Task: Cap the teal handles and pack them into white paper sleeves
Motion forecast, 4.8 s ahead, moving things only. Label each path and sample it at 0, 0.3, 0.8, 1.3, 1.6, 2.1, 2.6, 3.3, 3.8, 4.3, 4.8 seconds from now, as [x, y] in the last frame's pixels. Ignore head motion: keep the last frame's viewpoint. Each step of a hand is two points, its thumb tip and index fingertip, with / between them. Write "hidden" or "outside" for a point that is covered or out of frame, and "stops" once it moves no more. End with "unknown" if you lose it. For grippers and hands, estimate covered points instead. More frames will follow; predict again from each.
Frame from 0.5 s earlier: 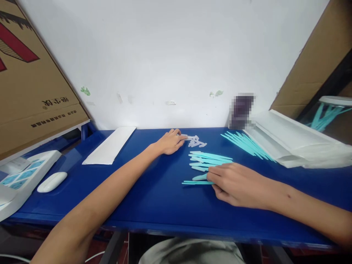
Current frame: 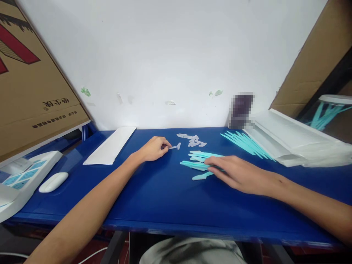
pair of teal handles: [203, 166] [207, 149] [212, 148] [211, 150] [210, 148] [209, 155] [207, 166] [209, 156] [209, 156] [208, 157] [207, 160]
clear plastic cap: [179, 146] [179, 147] [176, 158] [174, 157] [174, 157] [174, 157] [176, 157] [175, 158] [178, 160] [181, 161] [182, 159]
clear plastic cap: [173, 147] [174, 149] [171, 161] [170, 164] [167, 151] [171, 149] [171, 153] [176, 152] [176, 155] [181, 157] [181, 158]
left hand: [168, 147]/[173, 148] [171, 148]/[181, 144] [171, 158]/[177, 160] [172, 165]/[169, 164] [170, 154]/[167, 154] [170, 147]/[173, 147] [171, 154]/[176, 154] [172, 154]/[177, 158] [177, 161]/[177, 163] [176, 162]/[177, 164] [177, 162]/[182, 160]
right hand: [210, 170]/[206, 170] [213, 152]/[207, 152] [213, 154]/[211, 155] [213, 153]/[217, 161] [213, 153]/[220, 162] [211, 158]/[212, 163] [209, 170]/[212, 176] [211, 160]/[208, 160] [214, 160]/[206, 156] [216, 160]/[203, 155] [216, 162]/[199, 157]

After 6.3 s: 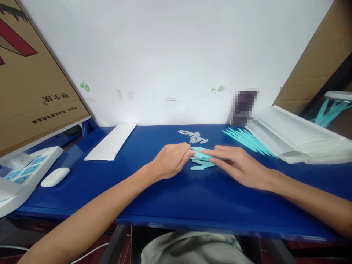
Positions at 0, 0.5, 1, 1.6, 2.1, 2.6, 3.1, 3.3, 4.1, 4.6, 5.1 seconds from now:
white paper sleeve: [112, 142] [112, 142] [112, 142] [112, 142] [112, 142] [112, 142] [112, 142] [112, 142] [112, 142] [113, 142] [132, 112]
bunch of teal handles: [206, 161] [206, 161] [209, 158] [209, 163] [206, 162] [206, 161] [208, 134] [205, 144] [214, 141] [211, 145] [206, 148]
left hand: [193, 152]/[187, 159] [199, 161]/[191, 161] [204, 173]/[203, 145] [206, 171]/[205, 158] [202, 168]/[207, 160] [201, 167]/[209, 156] [226, 107]/[230, 109] [231, 119]/[218, 133] [227, 119]/[226, 104] [133, 138]/[118, 128] [137, 104]/[148, 109]
right hand: [213, 160]/[198, 150] [212, 159]/[202, 156] [213, 167]/[205, 147] [218, 171]/[219, 165] [212, 167]/[212, 165] [210, 166]/[206, 162] [190, 138]/[203, 143] [189, 151]/[200, 155] [196, 147]/[208, 148] [196, 149]/[210, 158] [199, 152]/[212, 157]

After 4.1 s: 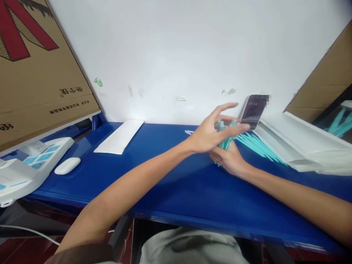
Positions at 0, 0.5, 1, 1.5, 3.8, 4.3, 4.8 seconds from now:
white paper sleeve: [121, 136] [122, 137] [149, 108] [164, 128] [303, 138] [320, 131] [333, 127]
bunch of teal handles: [225, 141] [222, 145] [215, 148] [202, 134] hidden hidden hidden
left hand: [240, 121]/[239, 106] [140, 134]/[125, 124] [149, 101]/[159, 106] [176, 129]/[178, 125] outside [178, 123]/[179, 127] [140, 128]/[135, 127]
right hand: [204, 147]/[216, 149] [204, 149]/[218, 159] [206, 152]/[219, 158] [210, 136]/[208, 135] [335, 55]/[343, 64] unknown

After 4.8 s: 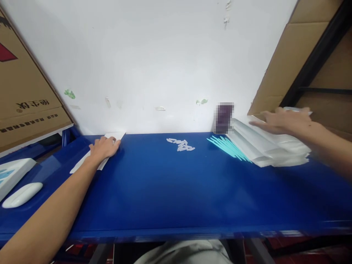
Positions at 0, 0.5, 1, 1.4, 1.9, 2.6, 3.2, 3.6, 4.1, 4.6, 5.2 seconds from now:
white paper sleeve: [278, 129] [269, 133] stops
white paper sleeve: [98, 154] [112, 154] [106, 149] stops
bunch of teal handles: [229, 147] [224, 147] [215, 147] [213, 153] [210, 157] [200, 157] [198, 159] [196, 158] [201, 157] [198, 164] [198, 165]
pile of clear caps: [181, 144] [181, 144] [181, 144] [181, 144] [183, 146] [172, 149] [159, 150] [155, 155] stops
pair of teal handles: hidden hidden hidden hidden hidden hidden hidden hidden [187, 181] [190, 184] [195, 185]
left hand: [121, 140]/[116, 139] [125, 144]/[122, 144] [119, 141]/[107, 143] [143, 138]/[142, 146] [195, 152]/[193, 138] [175, 150]/[179, 142] [171, 151]/[175, 147] [167, 150]/[172, 149] [168, 159]/[164, 165] [184, 194]/[169, 178] [189, 191]/[179, 169]
right hand: [248, 119]/[261, 116] [220, 147]/[235, 153] [213, 148]/[221, 148] [221, 159]/[226, 158] [216, 163]/[223, 160] [206, 162]/[210, 161] [207, 155]/[208, 155] [200, 163]/[203, 162] [194, 177]/[193, 179] [197, 175]/[196, 169] [197, 166]/[196, 162]

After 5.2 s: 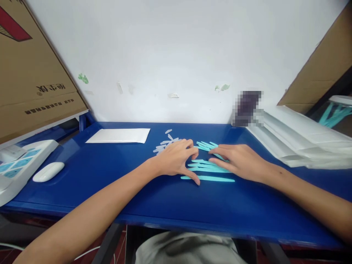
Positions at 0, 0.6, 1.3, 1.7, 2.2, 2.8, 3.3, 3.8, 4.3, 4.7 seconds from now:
left hand: [203, 184]/[192, 160] [185, 150]/[183, 147] [161, 137]/[160, 138] [163, 139]/[162, 140] [163, 139]/[162, 140] [164, 138]/[163, 139] [164, 138]/[163, 139] [164, 150]/[157, 152] [171, 155]/[159, 159] [163, 151]/[163, 153]
right hand: [212, 159]/[210, 155] [216, 156]/[210, 153] [220, 151]/[217, 149] [222, 150]/[222, 152] [218, 150]/[221, 152] [220, 147]/[216, 145] [220, 146]/[217, 147] [224, 145]/[227, 148] [218, 141]/[222, 146] [210, 179]/[208, 171]

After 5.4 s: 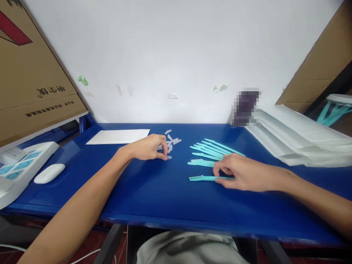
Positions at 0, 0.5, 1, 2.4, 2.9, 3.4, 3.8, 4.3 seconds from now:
pair of teal handles: [212, 178] [221, 157] [220, 138] [214, 144] [215, 146] [213, 151] stops
clear plastic cap: [168, 158] [170, 153] [181, 158] stops
left hand: [169, 158]/[167, 158] [171, 154]/[169, 155] [181, 160]/[180, 159] [184, 158]/[179, 155] [184, 154]/[183, 153] [184, 152]/[184, 152] [178, 149]/[181, 152] [183, 158]/[184, 159]
right hand: [217, 181]/[223, 182] [211, 159]/[213, 162] [222, 144]/[223, 145] [217, 146]/[215, 147] [216, 148]/[215, 148] [215, 152]/[212, 152] [216, 152]/[210, 148] [217, 157]/[215, 147]

